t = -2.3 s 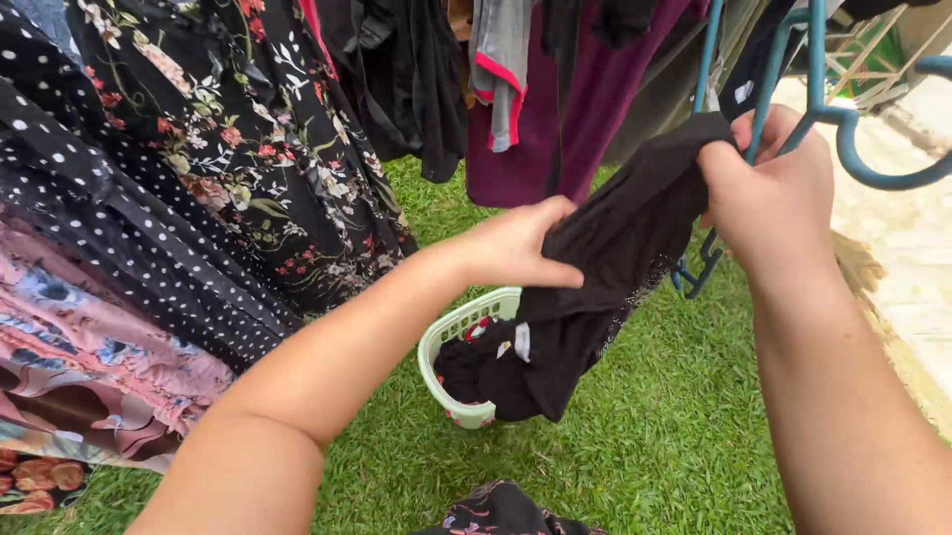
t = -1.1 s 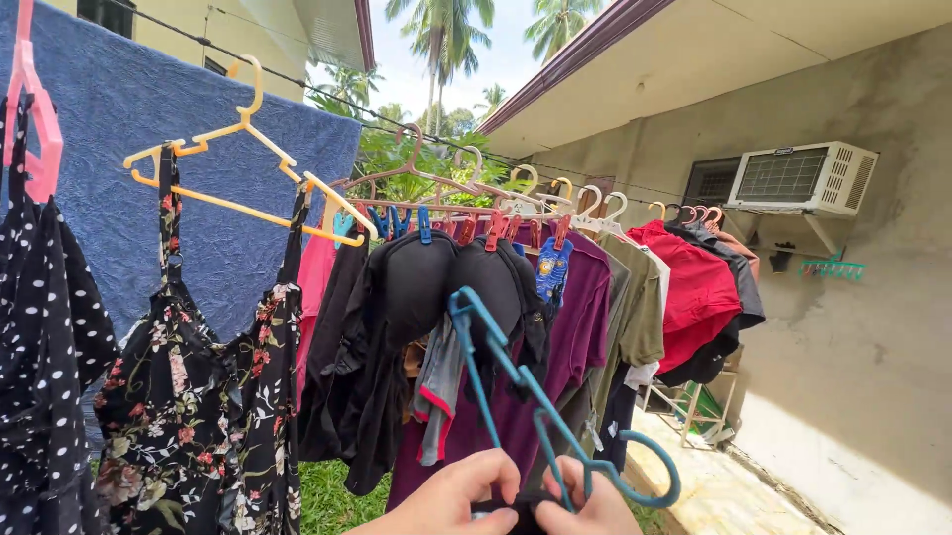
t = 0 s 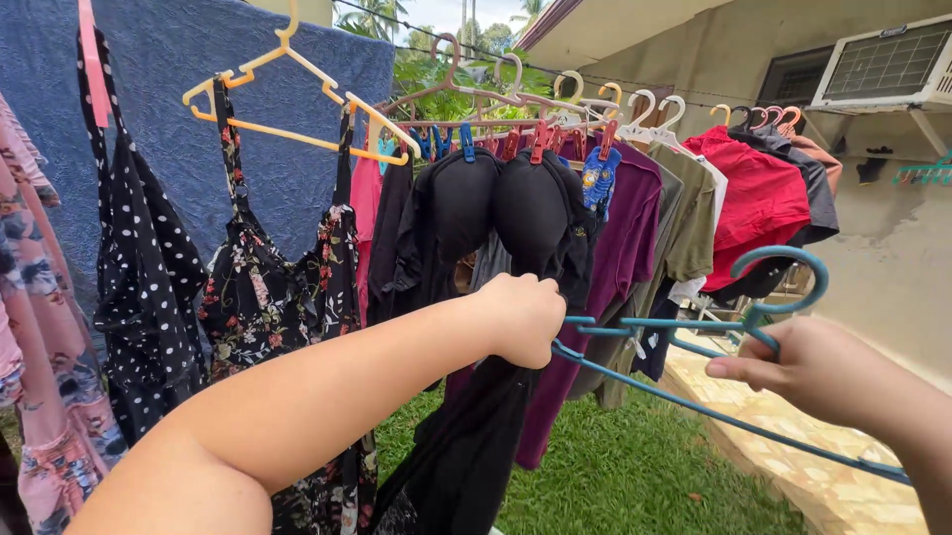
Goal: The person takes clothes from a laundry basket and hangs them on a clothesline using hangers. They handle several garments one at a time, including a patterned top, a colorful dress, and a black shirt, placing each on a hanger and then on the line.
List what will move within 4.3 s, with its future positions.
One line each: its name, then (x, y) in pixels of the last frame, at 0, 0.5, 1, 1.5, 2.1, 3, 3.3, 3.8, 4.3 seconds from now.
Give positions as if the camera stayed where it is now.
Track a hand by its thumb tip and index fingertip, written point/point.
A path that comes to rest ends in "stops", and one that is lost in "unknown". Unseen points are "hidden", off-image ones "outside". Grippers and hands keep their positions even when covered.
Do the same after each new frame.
black T-shirt with silver print: (461, 446) (507, 474) (483, 498) (538, 500) (733, 459) (823, 298) (821, 261) (770, 219) (719, 243)
teal plastic hanger: (729, 349) (626, 302) (544, 353) (539, 370) (756, 354) (865, 188) (822, 152) (742, 113) (696, 144)
left hand: (542, 342)/(545, 327) (577, 296)/(555, 299) (503, 328)/(480, 345) (503, 362)/(476, 371) (705, 342)/(701, 311) (760, 202)/(759, 181) (735, 174)/(729, 151) (721, 181)/(709, 175) (718, 183)/(708, 172)
right hand: (701, 367)/(769, 389) (574, 378)/(582, 354) (629, 458)/(629, 446) (715, 428)/(686, 442) (789, 394)/(770, 388) (928, 185)/(933, 183) (876, 138)/(881, 143) (764, 114)/(758, 127) (699, 157)/(699, 164)

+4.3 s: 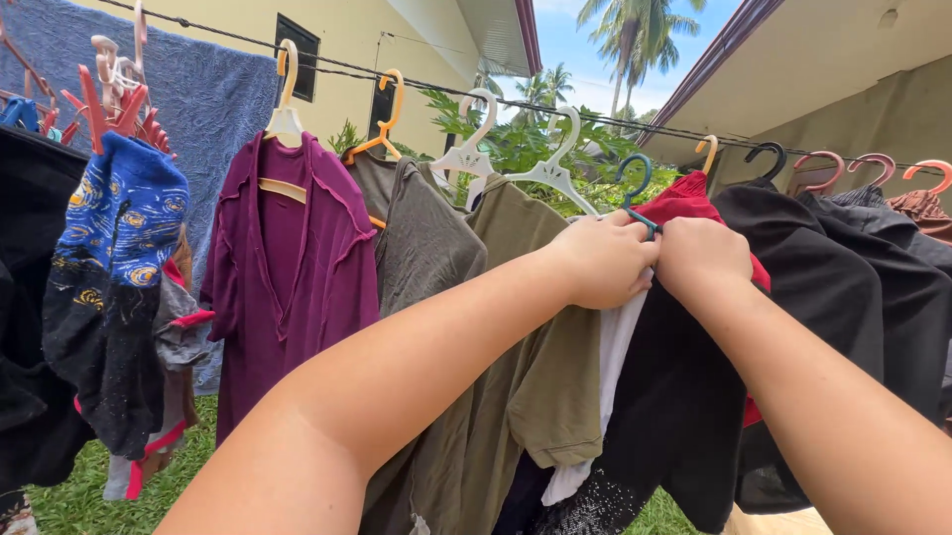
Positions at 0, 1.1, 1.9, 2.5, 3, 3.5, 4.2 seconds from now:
black T-shirt with silver print: (669, 401) (638, 372) hidden hidden hidden hidden hidden
teal plastic hanger: (632, 205) (600, 197) hidden hidden hidden hidden hidden
left hand: (651, 280)/(648, 258) (577, 365)/(593, 349) outside outside outside outside outside
right hand: (660, 233)/(674, 246) (614, 309)/(617, 316) outside outside outside outside outside

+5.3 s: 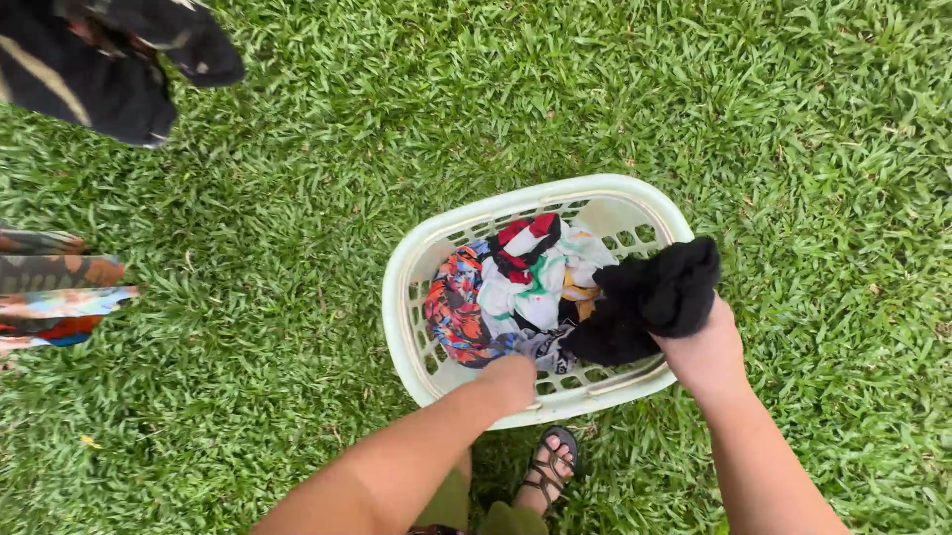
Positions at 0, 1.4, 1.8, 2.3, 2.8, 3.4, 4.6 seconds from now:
small black garment: (647, 297) (620, 359) stops
gray underwear: (535, 351) (536, 321) (557, 334) (553, 369) (580, 298) (569, 347) (595, 357)
left hand: (530, 386)/(524, 382) (535, 305)/(550, 281) (570, 328)/(533, 291) (502, 293)/(502, 293) (523, 238)/(525, 234) (484, 280)/(484, 282) (590, 368)/(576, 352)
right hand: (647, 325)/(656, 298) (577, 345)/(571, 306) (574, 365)/(578, 364) (593, 366)/(597, 376) (652, 299)/(642, 290) (641, 354)/(642, 334) (581, 346)/(587, 344)

